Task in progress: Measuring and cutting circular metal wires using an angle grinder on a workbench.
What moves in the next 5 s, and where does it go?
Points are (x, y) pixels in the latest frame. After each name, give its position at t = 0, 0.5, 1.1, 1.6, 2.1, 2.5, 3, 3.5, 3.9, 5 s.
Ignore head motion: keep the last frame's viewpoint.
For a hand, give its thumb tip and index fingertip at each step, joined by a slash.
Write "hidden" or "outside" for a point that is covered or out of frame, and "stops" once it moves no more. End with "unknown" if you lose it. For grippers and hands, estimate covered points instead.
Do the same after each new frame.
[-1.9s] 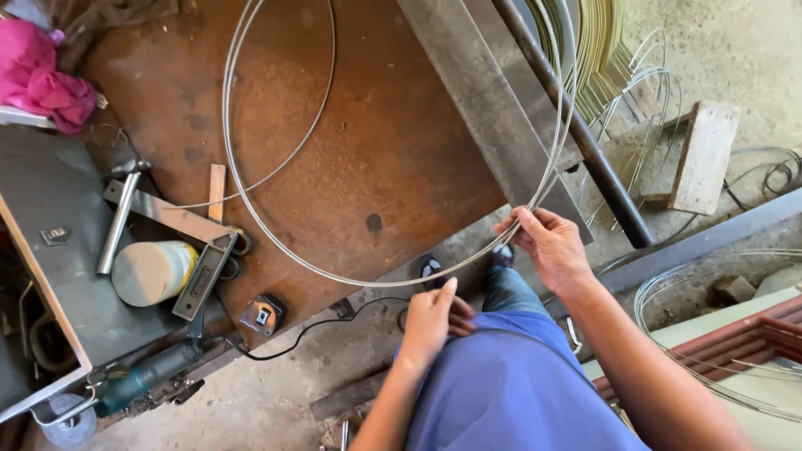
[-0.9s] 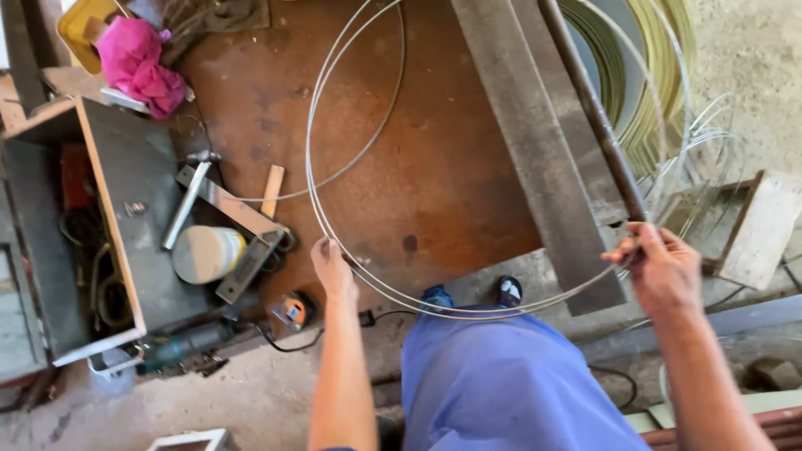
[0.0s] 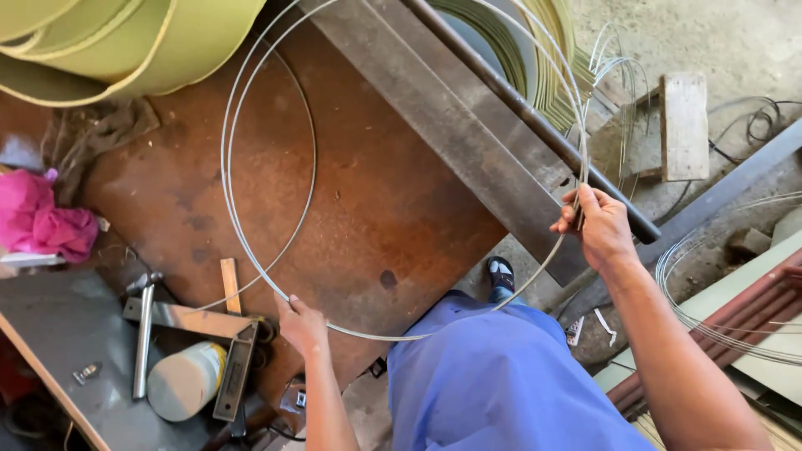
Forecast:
coiled silver wire hoop: (403, 157) (421, 151) (420, 149) (434, 139) (442, 152) (433, 154) (430, 161) (428, 164) (436, 168) (442, 154)
left hand: (294, 296)/(280, 287) (393, 152)/(386, 141) outside/(529, 5) (603, 122)/(604, 133) (604, 151)/(605, 156) (597, 156)/(595, 154) (603, 150)/(589, 139) (570, 134)/(569, 130) (559, 82)/(577, 90) (593, 208)/(592, 177)
right hand: (584, 186)/(568, 199) (591, 190)/(571, 204) (580, 228)/(557, 233) (594, 223)/(566, 227) (626, 172)/(601, 185) (605, 168)/(591, 189) (610, 172)/(592, 188) (599, 175)/(584, 196) (600, 181)/(587, 202) (604, 163)/(589, 182)

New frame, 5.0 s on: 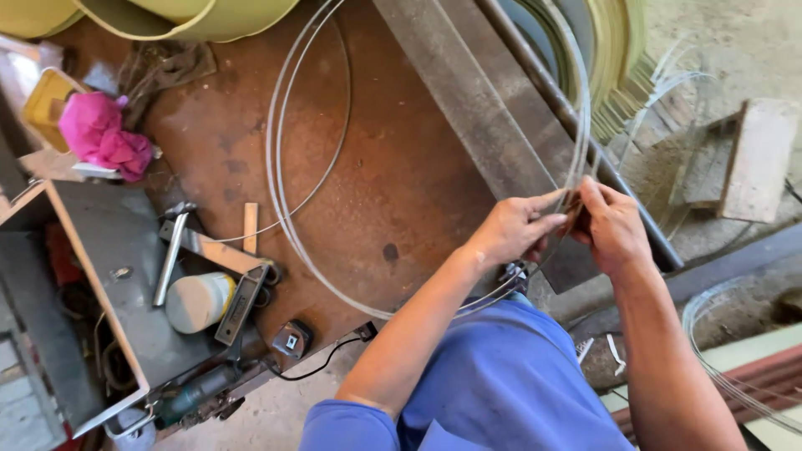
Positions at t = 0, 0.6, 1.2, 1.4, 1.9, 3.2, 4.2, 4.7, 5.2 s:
coiled silver wire hoop: (429, 140) (390, 160) (378, 167) (378, 163) (375, 135) (346, 132) (385, 131) (368, 141) (344, 135)
left hand: (561, 220)/(571, 189) (515, 249)/(524, 236) (497, 257)/(515, 235) (486, 268)/(506, 243) (482, 256)/(482, 249) (425, 287)/(407, 287) (331, 294)/(310, 296) (376, 329)/(345, 315) (413, 300)/(413, 296)
right hand: (591, 178)/(573, 196) (551, 194)/(538, 191) (525, 180)/(508, 182) (526, 195)/(507, 191) (499, 213)/(491, 221) (448, 263)/(444, 263) (522, 263)/(524, 242) (478, 285)/(496, 262) (429, 296)/(440, 285)

